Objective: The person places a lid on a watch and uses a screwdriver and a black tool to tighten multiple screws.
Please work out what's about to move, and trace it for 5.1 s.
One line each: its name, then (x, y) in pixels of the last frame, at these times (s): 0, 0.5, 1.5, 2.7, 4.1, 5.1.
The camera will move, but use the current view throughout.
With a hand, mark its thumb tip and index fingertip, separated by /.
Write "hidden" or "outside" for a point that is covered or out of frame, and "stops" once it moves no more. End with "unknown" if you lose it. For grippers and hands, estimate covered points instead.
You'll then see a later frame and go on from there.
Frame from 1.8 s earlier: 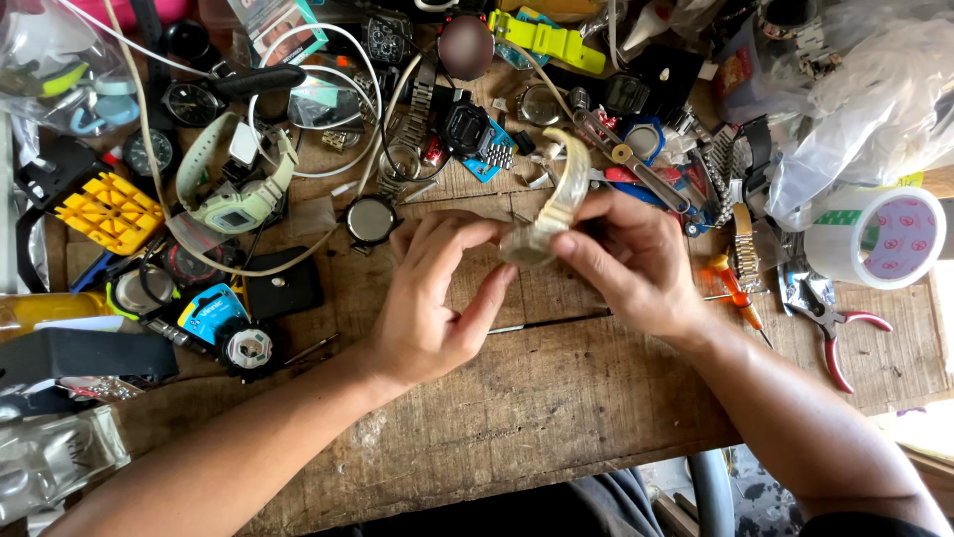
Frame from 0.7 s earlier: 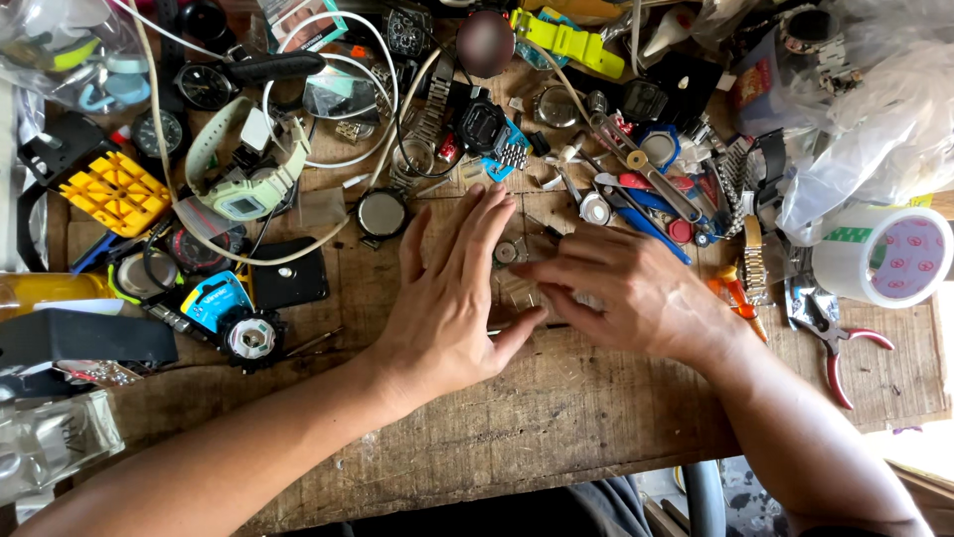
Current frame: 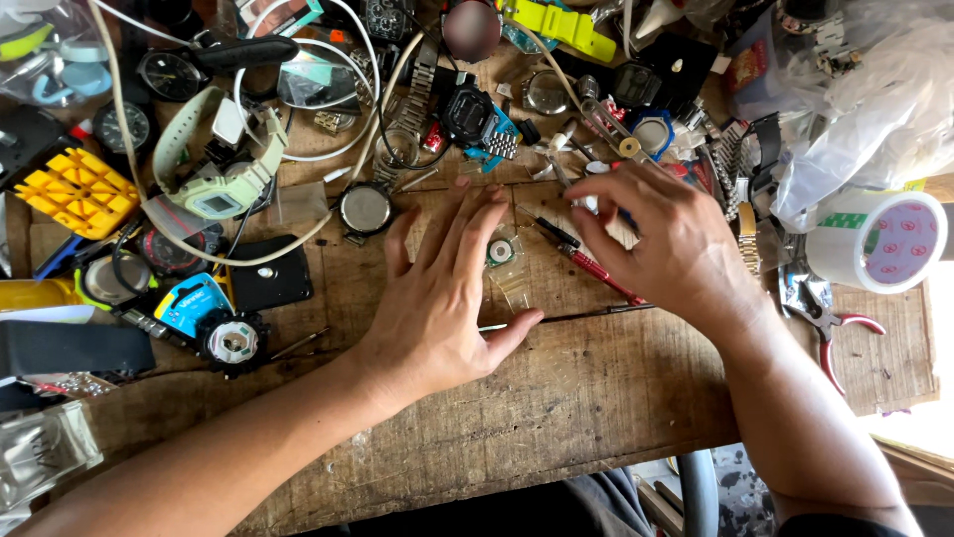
round metal watch lid: (587, 201) (587, 201) (587, 201) (587, 201) (587, 201) (589, 175)
right hand: (572, 213)/(572, 205) (586, 218)/(598, 196) (556, 214)/(560, 203) (509, 268)/(503, 245) (569, 217)/(557, 195) (611, 172)/(602, 162)

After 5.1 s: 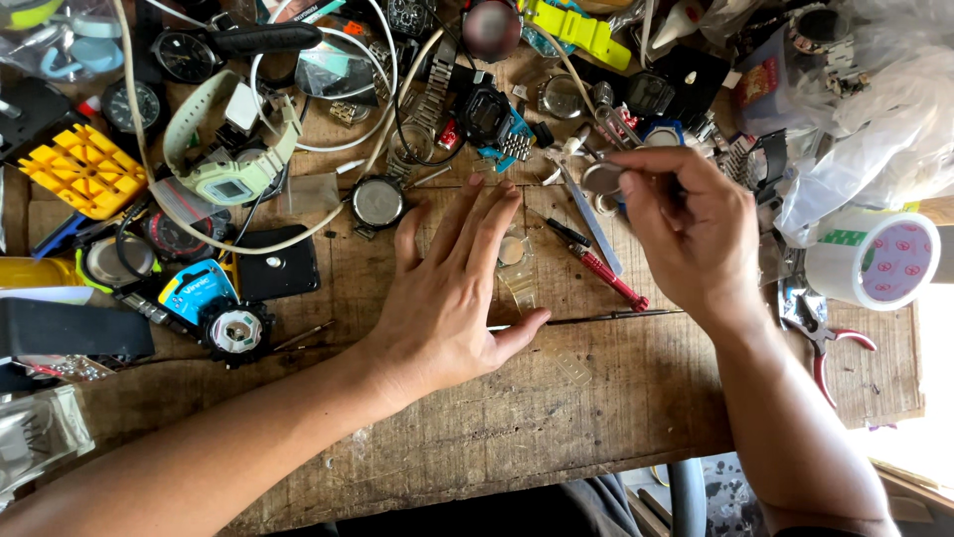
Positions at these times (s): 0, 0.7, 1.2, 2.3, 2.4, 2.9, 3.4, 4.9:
round metal watch lid: (602, 179) (518, 249) (510, 258) (503, 255) (502, 256) (508, 242) (508, 238) (517, 249)
left hand: (550, 315)/(512, 196) (548, 321)/(503, 190) (550, 320)/(504, 189) (548, 318)/(505, 190) (547, 318)/(505, 190) (560, 337)/(527, 251) (553, 344)/(508, 262) (564, 345)/(517, 260)
right hand: (629, 177)/(620, 166) (548, 242)/(536, 227) (534, 254)/(518, 242) (517, 245)/(511, 232) (518, 247)/(513, 235) (525, 260)/(524, 248) (523, 264)/(510, 235) (631, 195)/(630, 175)

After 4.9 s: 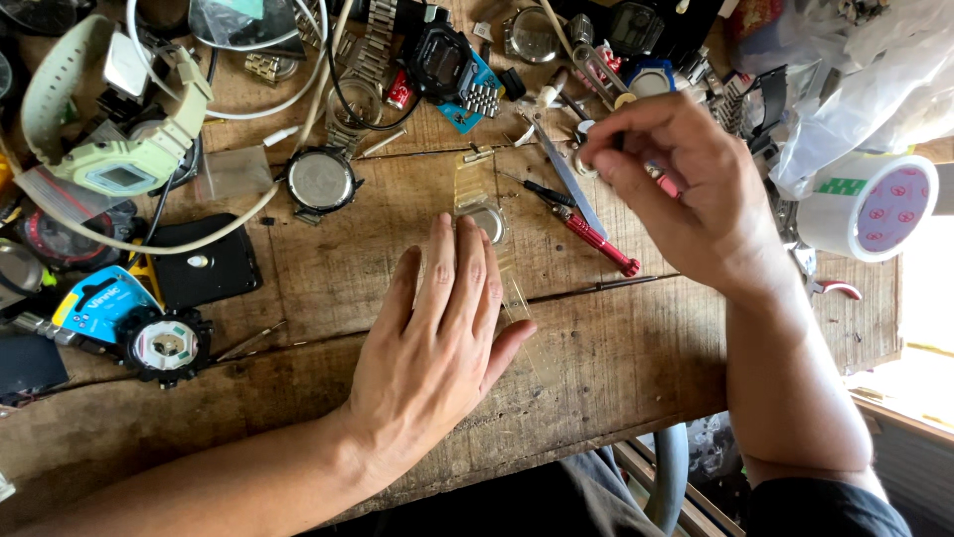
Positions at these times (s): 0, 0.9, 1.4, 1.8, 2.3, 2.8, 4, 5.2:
red precision screwdriver: (592, 237) (624, 205) (615, 168) (607, 167) (609, 165) (599, 168) (571, 198) (559, 202)
left hand: (544, 328)/(485, 236) (539, 324)/(479, 235) (539, 331)/(471, 252) stops
right hand: (614, 153)/(614, 128) (628, 219)/(629, 194) (613, 181)/(618, 159) (614, 173)/(610, 153) (616, 172)/(615, 152) (606, 172)/(606, 153) (592, 203)/(587, 179) (572, 205)/(570, 179)

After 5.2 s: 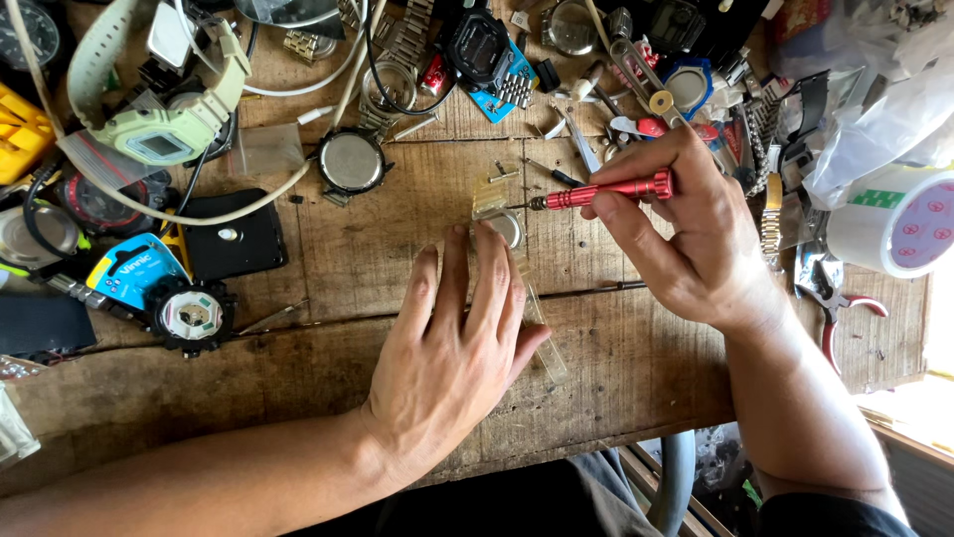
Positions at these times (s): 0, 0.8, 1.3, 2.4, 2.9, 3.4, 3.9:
red precision screwdriver: (596, 194) (584, 214) (566, 202) (628, 180) (633, 183) (624, 184) (624, 183)
right hand: (607, 199)/(607, 173) (520, 200)/(638, 239) (527, 211)/(533, 210) (623, 173)/(636, 172) (633, 171)/(643, 168) (622, 173)/(635, 173) (624, 174)/(637, 174)

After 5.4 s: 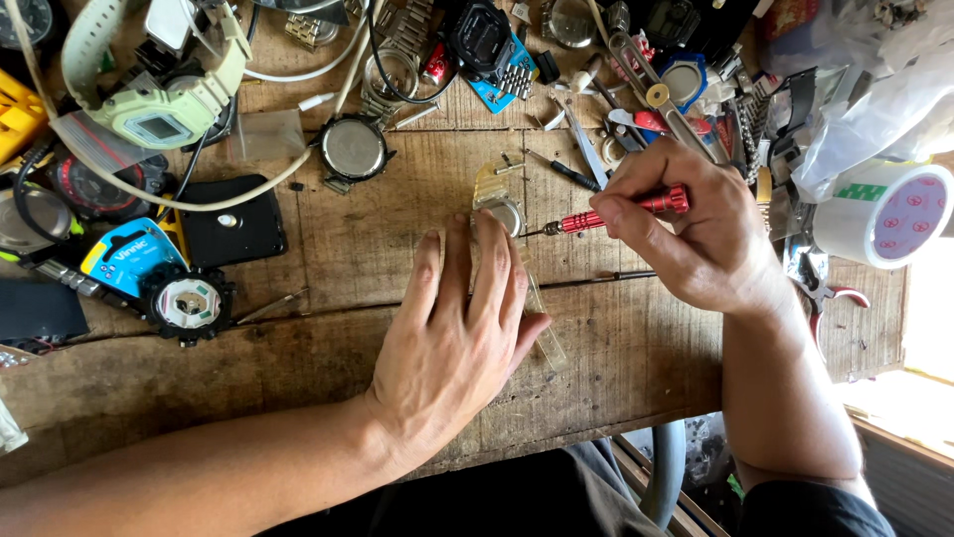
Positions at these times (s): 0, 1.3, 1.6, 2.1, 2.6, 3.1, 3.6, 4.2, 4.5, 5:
red precision screwdriver: (604, 216) (608, 240) (572, 235) (558, 224) (556, 220) (557, 221) (553, 217) (572, 223) (622, 206) (600, 202)
left hand: (551, 314)/(503, 229) (551, 312)/(506, 230) (551, 318)/(502, 232) (545, 320)/(496, 234) (544, 317)/(499, 238) (545, 317)/(498, 232) (545, 317)/(500, 232) (547, 318)/(502, 232) (542, 318)/(499, 231) (550, 316)/(497, 247)
right hand: (609, 204)/(620, 201) (558, 229)/(609, 237) (548, 266)/(575, 218) (543, 236)/(556, 226) (519, 243)/(611, 232) (527, 235)/(578, 236) (517, 249)/(557, 209) (533, 245)/(584, 238) (585, 230)/(581, 208) (570, 214)/(573, 200)

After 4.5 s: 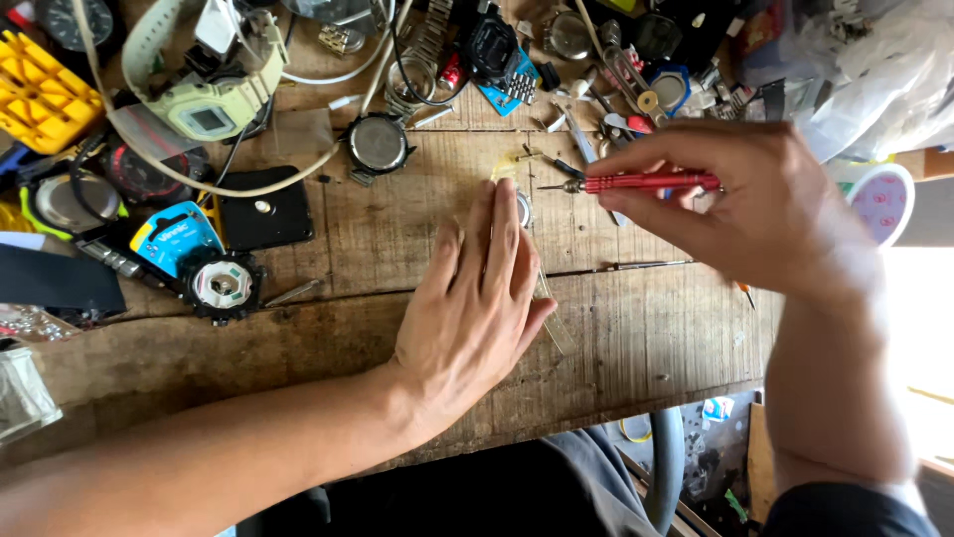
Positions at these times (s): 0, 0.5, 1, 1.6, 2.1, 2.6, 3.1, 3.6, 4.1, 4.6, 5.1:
red precision screwdriver: (629, 182) (608, 182) (602, 184) (594, 184) (566, 174) (567, 158) (557, 166) (554, 182) (555, 180) (556, 178) (631, 153)
right hand: (597, 204)/(591, 186) (581, 193)/(584, 181) (576, 194)/(578, 183) (556, 185)/(592, 193) (564, 180)/(565, 166) (522, 162)/(603, 175) (532, 194)/(576, 187) (529, 219)/(557, 177) (521, 189)/(594, 195) (535, 224)/(555, 178) (612, 168)/(609, 140)

